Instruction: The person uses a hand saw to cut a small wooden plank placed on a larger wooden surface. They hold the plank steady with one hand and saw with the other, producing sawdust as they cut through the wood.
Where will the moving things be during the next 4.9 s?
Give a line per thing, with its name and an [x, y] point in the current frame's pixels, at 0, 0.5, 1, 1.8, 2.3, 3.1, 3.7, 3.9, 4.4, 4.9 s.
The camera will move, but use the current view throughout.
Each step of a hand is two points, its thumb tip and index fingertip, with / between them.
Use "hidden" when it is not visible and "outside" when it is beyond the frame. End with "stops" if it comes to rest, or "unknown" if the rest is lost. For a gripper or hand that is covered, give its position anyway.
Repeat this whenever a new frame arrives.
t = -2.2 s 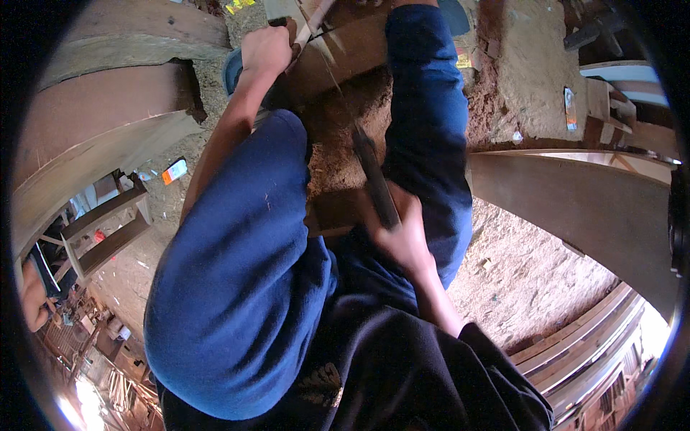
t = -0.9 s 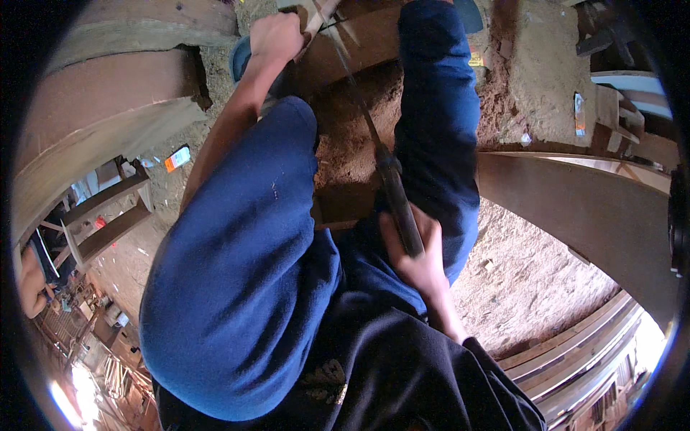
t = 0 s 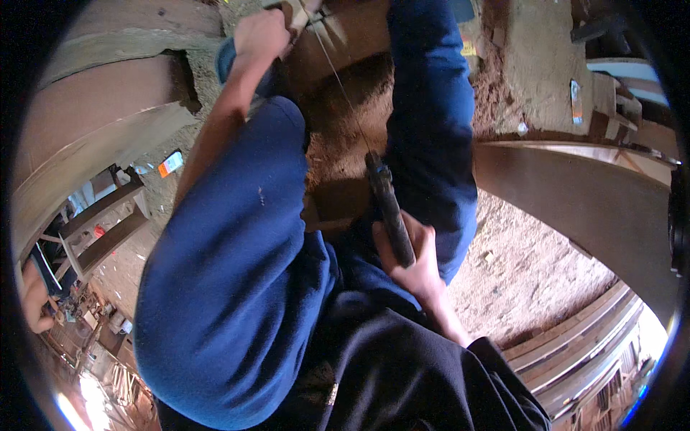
hand saw with dark wooden handle: [369, 149] [355, 112] [352, 88] [353, 104] [375, 103] [396, 98] [368, 103] [355, 98] [323, 37] [309, 17]
small tapered wooden plank: [306, 11] [298, 15] [307, 10] [305, 12] [307, 3] outside [256, 37] [256, 25] outside outside
left hand: [287, 29]/[272, 26] [273, 30]/[267, 28] [282, 27]/[273, 26] [277, 29]/[273, 27] [289, 42]/[273, 36] [307, 28]/[276, 34] [212, 52]/[201, 78] [209, 25]/[213, 26] unknown
right hand: [376, 217]/[377, 212] [373, 193]/[374, 191] [362, 166]/[366, 172] [363, 178]/[366, 182] [387, 188]/[391, 188] [404, 196]/[407, 194] [395, 222]/[404, 223] [379, 220]/[390, 219] [336, 159]/[348, 163] [327, 157]/[336, 159]

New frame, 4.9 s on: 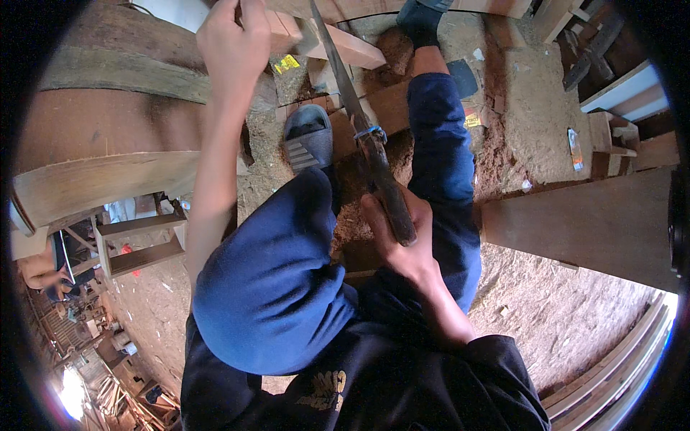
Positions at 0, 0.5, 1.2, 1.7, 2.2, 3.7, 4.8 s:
hand saw with dark wooden handle: [354, 108] [365, 145] [381, 176] [380, 187] [378, 186] [385, 188] [400, 202]
small tapered wooden plank: [310, 38] [303, 46] [298, 49] [301, 50] [303, 55] [296, 45] [304, 52]
left hand: [247, 0]/[253, 1] [240, 17]/[244, 14] [239, 23]/[243, 18] [242, 23]/[247, 19] [242, 38]/[245, 35] [239, 23]/[239, 21] [254, 24]/[255, 23]
right hand: [363, 202]/[368, 206] [384, 249]/[392, 249] [409, 290]/[420, 294] [409, 299]/[418, 303] [399, 286]/[405, 287] [408, 308]/[416, 312] [416, 311]/[421, 313]

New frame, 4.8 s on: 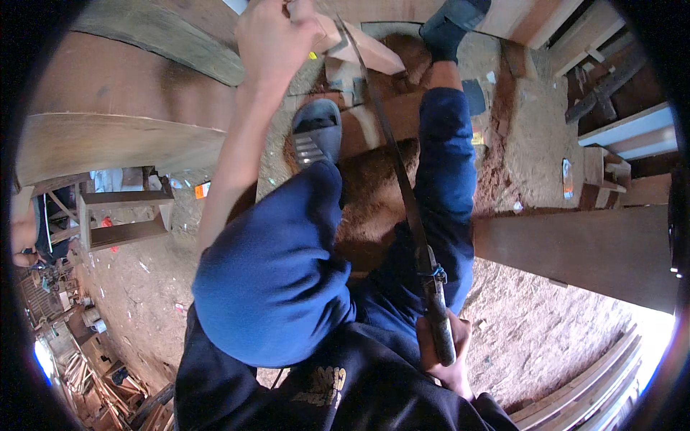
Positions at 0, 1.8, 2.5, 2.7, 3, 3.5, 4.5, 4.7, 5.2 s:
hand saw with dark wooden handle: [410, 203] [436, 133] [430, 130] [411, 156] [374, 168] [373, 168] [407, 202] [417, 204] [405, 193]
small tapered wooden plank: [340, 41] [363, 109] [361, 104] [359, 97] [362, 87] [358, 76] [351, 45] [350, 33] [356, 31]
left hand: [297, 2]/[296, 1] [320, 191]/[324, 193] [322, 186]/[319, 178] [323, 167]/[317, 161] [326, 141]/[314, 132] [326, 105]/[315, 99] [317, 22]/[312, 19] [320, 2]/[317, 1] [324, 2]/outside
right hand: [417, 310]/[421, 312] [435, 213]/[437, 219] [430, 208]/[434, 214] [404, 250]/[411, 248] [390, 272]/[399, 269] [392, 280]/[402, 278] [413, 330]/[424, 332] [419, 340]/[429, 340] [408, 315]/[416, 316]

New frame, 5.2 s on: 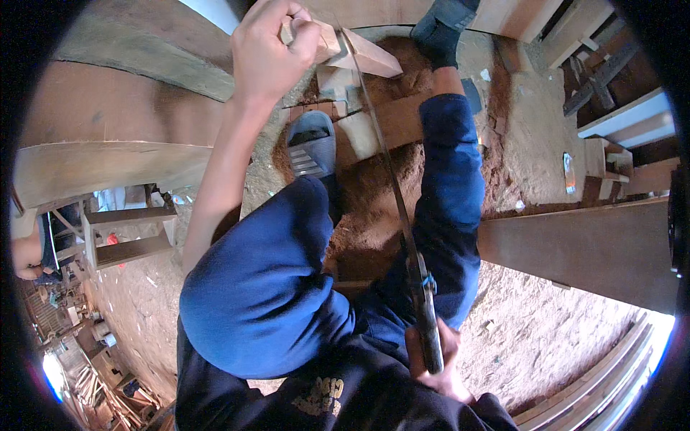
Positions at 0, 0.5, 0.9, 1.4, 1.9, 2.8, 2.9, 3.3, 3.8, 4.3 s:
hand saw with dark wooden handle: [401, 207] [390, 198] [383, 187] [371, 160] [358, 153] [374, 179] [391, 195] [404, 169] [442, 153] [443, 137]
small tapered wooden plank: [341, 46] [331, 50] [339, 57] [339, 66] [332, 59] [321, 61] [319, 51] [347, 21] [364, 14] [375, 20]
left hand: [306, 19]/[304, 16] [292, 23]/[291, 19] [287, 41]/[290, 35] [276, 60]/[285, 50] [268, 57]/[279, 49] [261, 47]/[267, 44] [259, 41]/[265, 40] outside outside outside
right hand: [408, 328]/[416, 329] [400, 305]/[408, 302] [395, 296]/[405, 298] [395, 285]/[406, 286] [386, 273]/[393, 268] [413, 295]/[426, 303] [425, 303]/[438, 312] [420, 276]/[423, 269] [453, 270]/[453, 268] [460, 244]/[461, 250]

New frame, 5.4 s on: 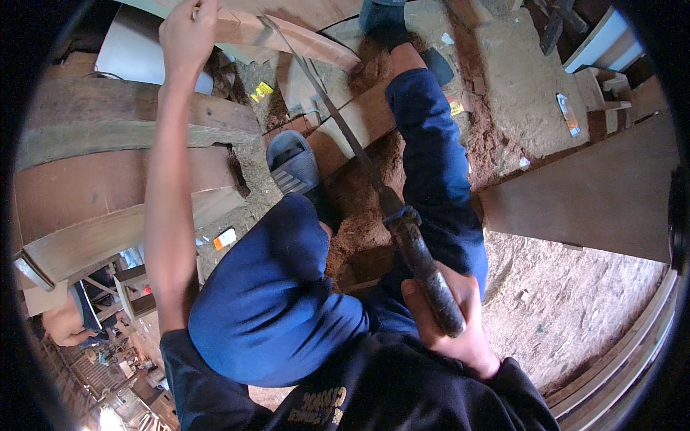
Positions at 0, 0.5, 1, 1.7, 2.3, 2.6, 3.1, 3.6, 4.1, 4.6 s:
hand saw with dark wooden handle: [369, 168] [357, 167] [393, 123] [369, 157] [363, 166] [361, 130] [357, 165] [366, 162] [357, 122] [357, 147]
small tapered wooden plank: [264, 32] [267, 36] [281, 24] [262, 34] [256, 35] [269, 32] [249, 41] [260, 38] [277, 36] [258, 35]
left hand: [204, 2]/[205, 4] [204, 6]/[206, 8] outside outside/[201, 5] [195, 5]/[197, 14] [202, 3]/[204, 7] [187, 18]/[189, 24] [202, 5]/[202, 15] outside/[212, 5] outside/[205, 6]
right hand: [403, 280]/[407, 280] [387, 269]/[395, 272] [415, 228]/[417, 232] [407, 271]/[416, 270] [409, 274]/[410, 272] [398, 248]/[400, 243] [402, 267]/[403, 263] [402, 264]/[404, 253] [395, 233]/[392, 229] [402, 252]/[399, 243]

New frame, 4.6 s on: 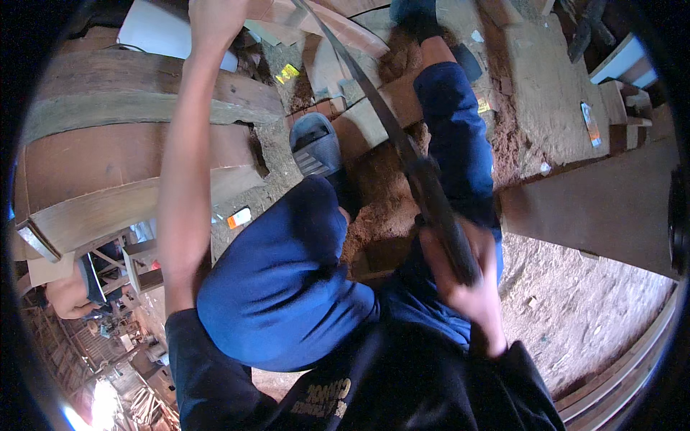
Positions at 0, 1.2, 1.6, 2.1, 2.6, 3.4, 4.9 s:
hand saw with dark wooden handle: [395, 131] [404, 77] [385, 71] [405, 107] [399, 109] [410, 119] [497, 169]
small tapered wooden plank: [300, 14] [359, 26] outside outside outside outside [316, 39]
left hand: outside outside outside outside outside outside [281, 24]/[274, 4]
right hand: [428, 241]/[427, 232] [439, 197]/[441, 192] [427, 193]/[428, 192] [419, 228]/[423, 224] [421, 231]/[418, 223] [424, 239]/[425, 233] [497, 313]/[501, 307]

